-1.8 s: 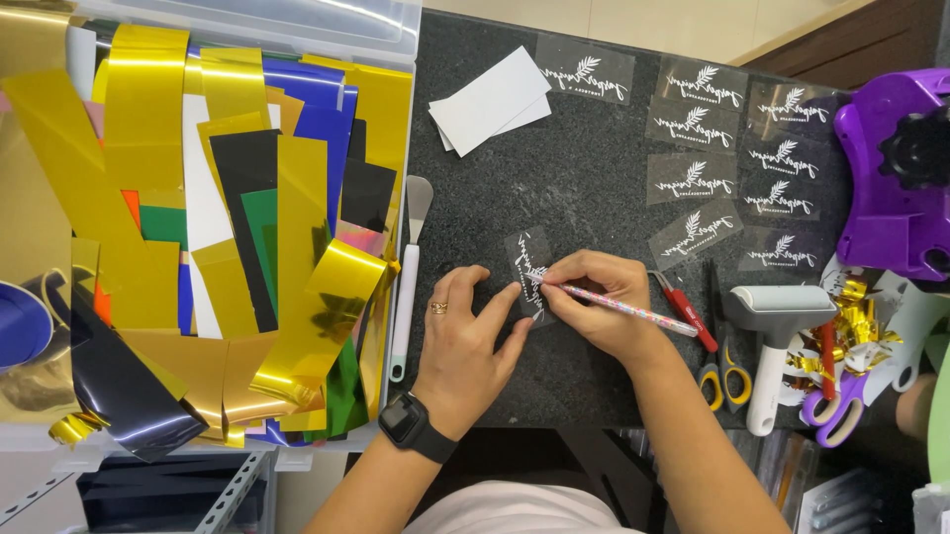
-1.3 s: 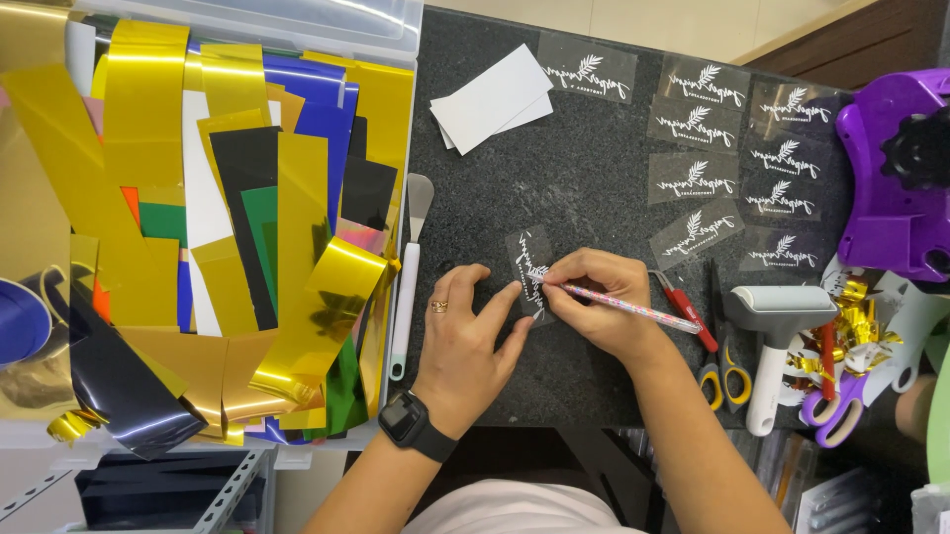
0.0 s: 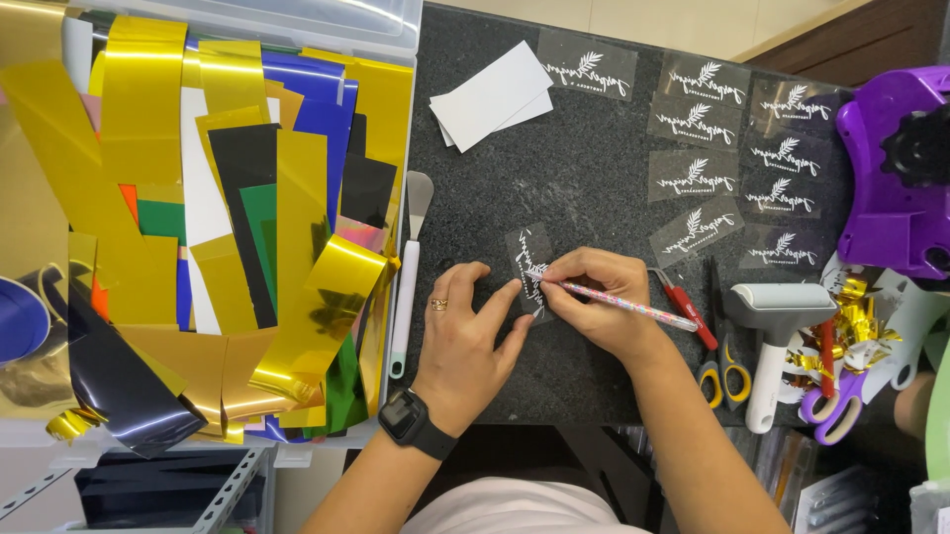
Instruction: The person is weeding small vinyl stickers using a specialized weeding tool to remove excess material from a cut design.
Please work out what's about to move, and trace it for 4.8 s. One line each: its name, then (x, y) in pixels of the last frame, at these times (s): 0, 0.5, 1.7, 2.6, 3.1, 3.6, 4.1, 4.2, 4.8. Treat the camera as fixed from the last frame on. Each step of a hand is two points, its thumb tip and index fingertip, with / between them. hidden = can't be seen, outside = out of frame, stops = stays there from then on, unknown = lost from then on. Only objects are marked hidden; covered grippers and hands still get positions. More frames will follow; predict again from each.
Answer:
pink patterned weeding pen: (623, 304) (627, 302) (629, 286) (574, 273) (580, 278) (637, 274) (598, 363) (602, 348) (641, 344)
left hand: (523, 315)/(516, 285) (523, 315)/(516, 285) (521, 317)/(513, 287) (519, 317)/(512, 288) (518, 320)/(510, 292) (526, 324)/(522, 264) (543, 327)/(502, 269) (542, 335)/(502, 281) (567, 372)/(545, 314)
right hand: (540, 281)/(544, 280) (542, 281)/(546, 281) (563, 246)/(550, 245) (520, 266)/(546, 239) (520, 281)/(547, 247) (600, 227)/(570, 224) (560, 325)/(563, 310) (569, 307)/(568, 294) (594, 298)/(584, 281)

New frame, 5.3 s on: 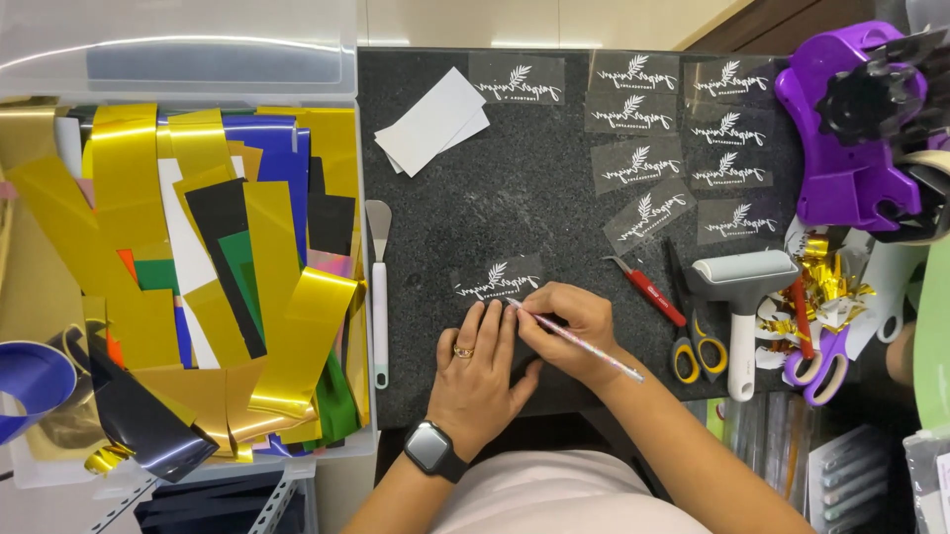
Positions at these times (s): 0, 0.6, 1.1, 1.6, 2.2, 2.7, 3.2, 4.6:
left hand: (538, 360)/(513, 311) (537, 357)/(514, 309) (537, 358)/(512, 308) (536, 358)/(513, 307) (537, 359)/(512, 309) (535, 358)/(512, 309) (537, 358)/(513, 309) (529, 341)/(512, 298)

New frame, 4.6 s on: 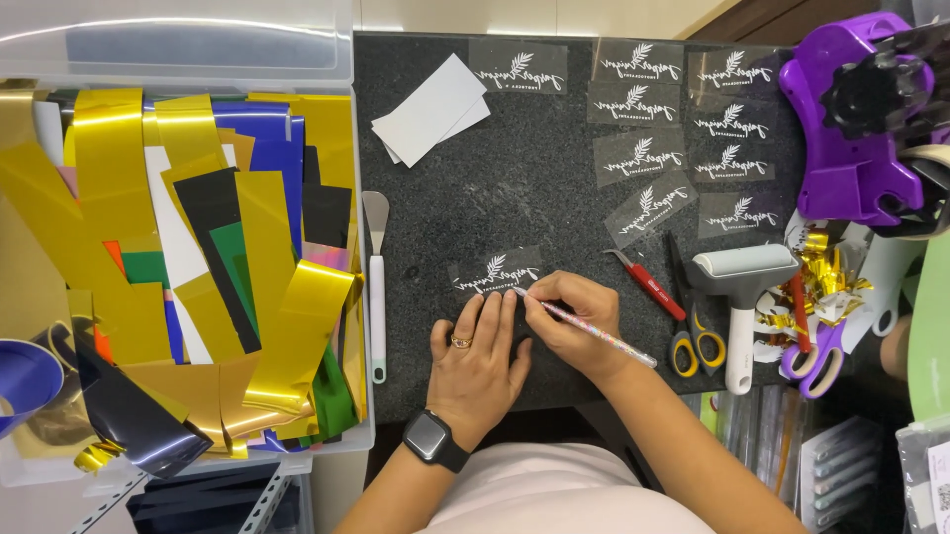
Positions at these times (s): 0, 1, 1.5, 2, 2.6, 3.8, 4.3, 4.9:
pink patterned weeding pen: (586, 328) (600, 332) (598, 331) (614, 348) (577, 346) stops
red tweezers: (649, 285) (649, 285) (649, 285) (649, 285) (624, 262) hidden (546, 301) (597, 282)
right hand: (529, 295)/(533, 304) (526, 294)/(530, 300) (525, 291)/(529, 295) (601, 289)/(582, 284) (637, 271)/(624, 253) (557, 267)/(561, 284) (571, 280)/(570, 281) (619, 263)/(620, 252)

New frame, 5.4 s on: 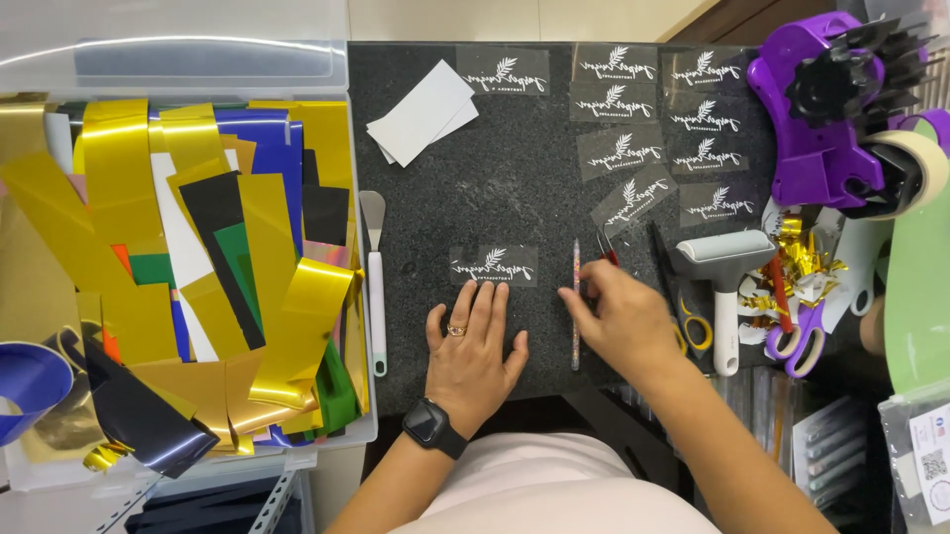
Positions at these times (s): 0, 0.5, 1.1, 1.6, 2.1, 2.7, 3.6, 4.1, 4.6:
pink patterned weeding pen: (576, 306) (561, 304) (593, 274) (577, 294) (576, 293) (576, 294) (546, 270) (611, 297) (606, 313)
left hand: (524, 334)/(505, 289) (523, 333)/(504, 288) (523, 333)/(505, 287) (523, 335)/(505, 287) (524, 334)/(505, 287) (523, 334)/(506, 287) (522, 332)/(504, 287) (523, 332)/(509, 284) (534, 342)/(525, 287)
right hand: (567, 292)/(579, 280) (582, 287)/(570, 295) (547, 254)/(535, 247) (509, 280)/(516, 285) (511, 282)/(518, 288) (511, 283)/(518, 289) (494, 268)/(512, 235) (555, 263)/(558, 253) (536, 284)/(545, 294)

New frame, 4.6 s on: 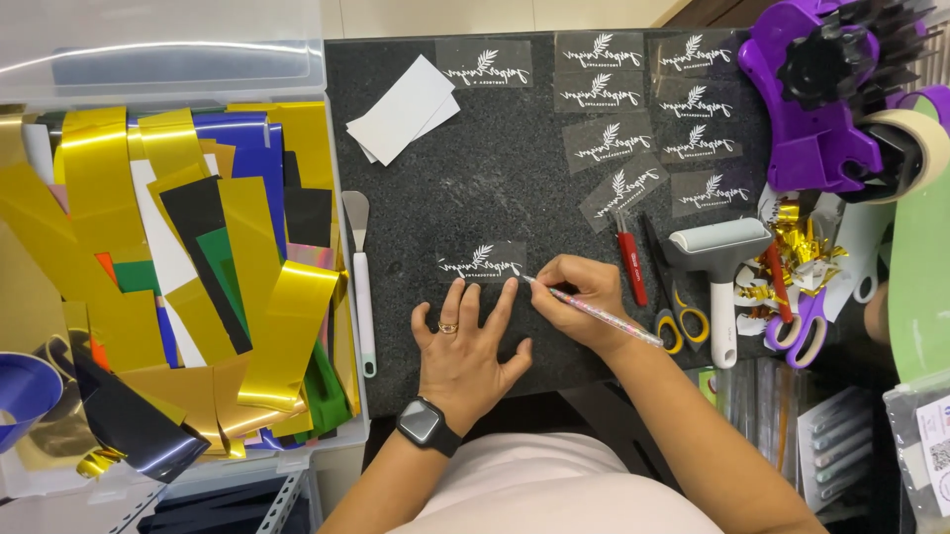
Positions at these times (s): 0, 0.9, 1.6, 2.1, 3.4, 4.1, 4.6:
pink patterned weeding pen: (591, 310) (590, 313) (583, 310) (565, 315) stops
red tweezers: (629, 263) (629, 263) (629, 263) (627, 256) (543, 278) (550, 271) (622, 272)
right hand: (526, 282)/(536, 291) (528, 282)/(534, 293) (584, 268)/(556, 258) (630, 267)/(633, 235) (555, 278)/(563, 274) (559, 266)/(567, 265) (633, 287)/(628, 267)

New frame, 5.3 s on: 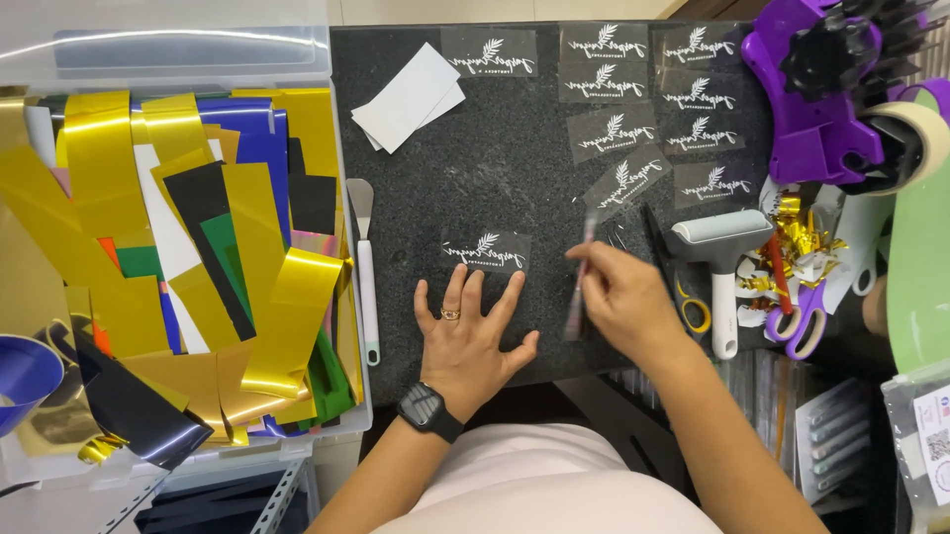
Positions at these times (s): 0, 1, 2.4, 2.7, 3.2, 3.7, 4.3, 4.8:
right hand: (591, 273)/(566, 261) (521, 270)/(528, 277) (521, 269)/(527, 277) (521, 269)/(527, 277) (522, 268)/(526, 276) (521, 269)/(527, 275) (519, 271)/(525, 276) (531, 262)/(526, 263)

